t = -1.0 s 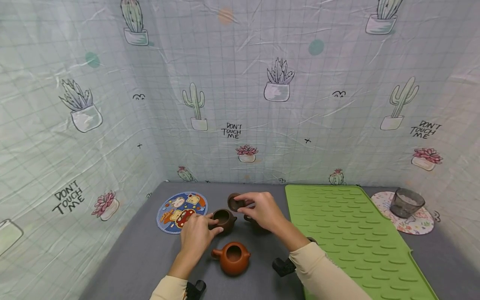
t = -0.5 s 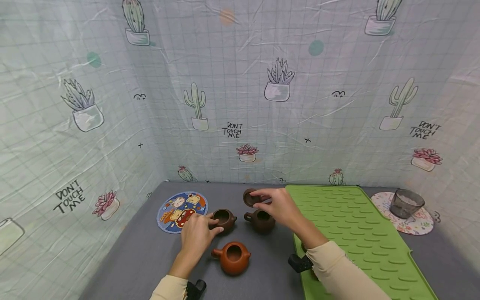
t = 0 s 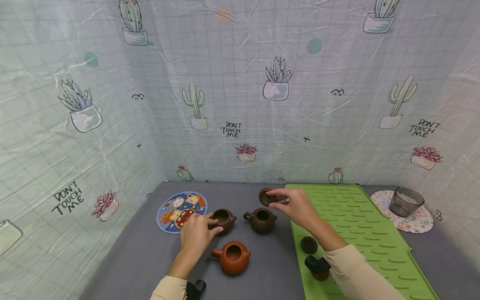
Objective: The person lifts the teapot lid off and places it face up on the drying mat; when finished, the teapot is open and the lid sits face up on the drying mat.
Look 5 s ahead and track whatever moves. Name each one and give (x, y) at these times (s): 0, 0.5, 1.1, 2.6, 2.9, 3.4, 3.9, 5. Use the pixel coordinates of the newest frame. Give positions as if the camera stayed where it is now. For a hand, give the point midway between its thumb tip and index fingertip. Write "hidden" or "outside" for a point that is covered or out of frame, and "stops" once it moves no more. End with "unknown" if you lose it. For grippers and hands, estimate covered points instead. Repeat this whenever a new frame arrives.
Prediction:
dark brown teapot lid: (268, 197) (285, 198) (296, 198) (303, 218) stops
right hand: (267, 201) (284, 202) (297, 202) (303, 223) (303, 226) stops

